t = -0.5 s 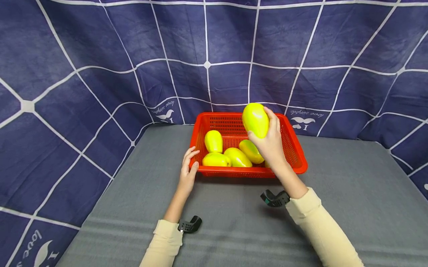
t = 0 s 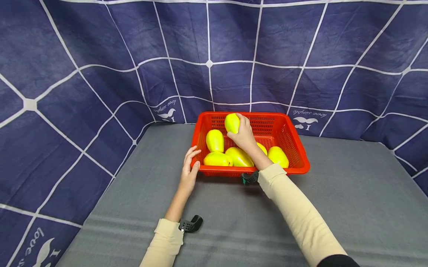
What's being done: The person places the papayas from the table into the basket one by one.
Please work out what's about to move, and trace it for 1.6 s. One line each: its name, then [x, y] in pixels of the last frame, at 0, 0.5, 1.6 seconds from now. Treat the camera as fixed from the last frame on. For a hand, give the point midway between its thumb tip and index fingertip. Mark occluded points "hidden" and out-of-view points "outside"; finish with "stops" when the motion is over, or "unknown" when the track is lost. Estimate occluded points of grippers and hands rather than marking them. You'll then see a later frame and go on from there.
yellow-green papaya: [233, 124] [232, 137] [232, 137]
right hand: [231, 123] [231, 126] [303, 145]

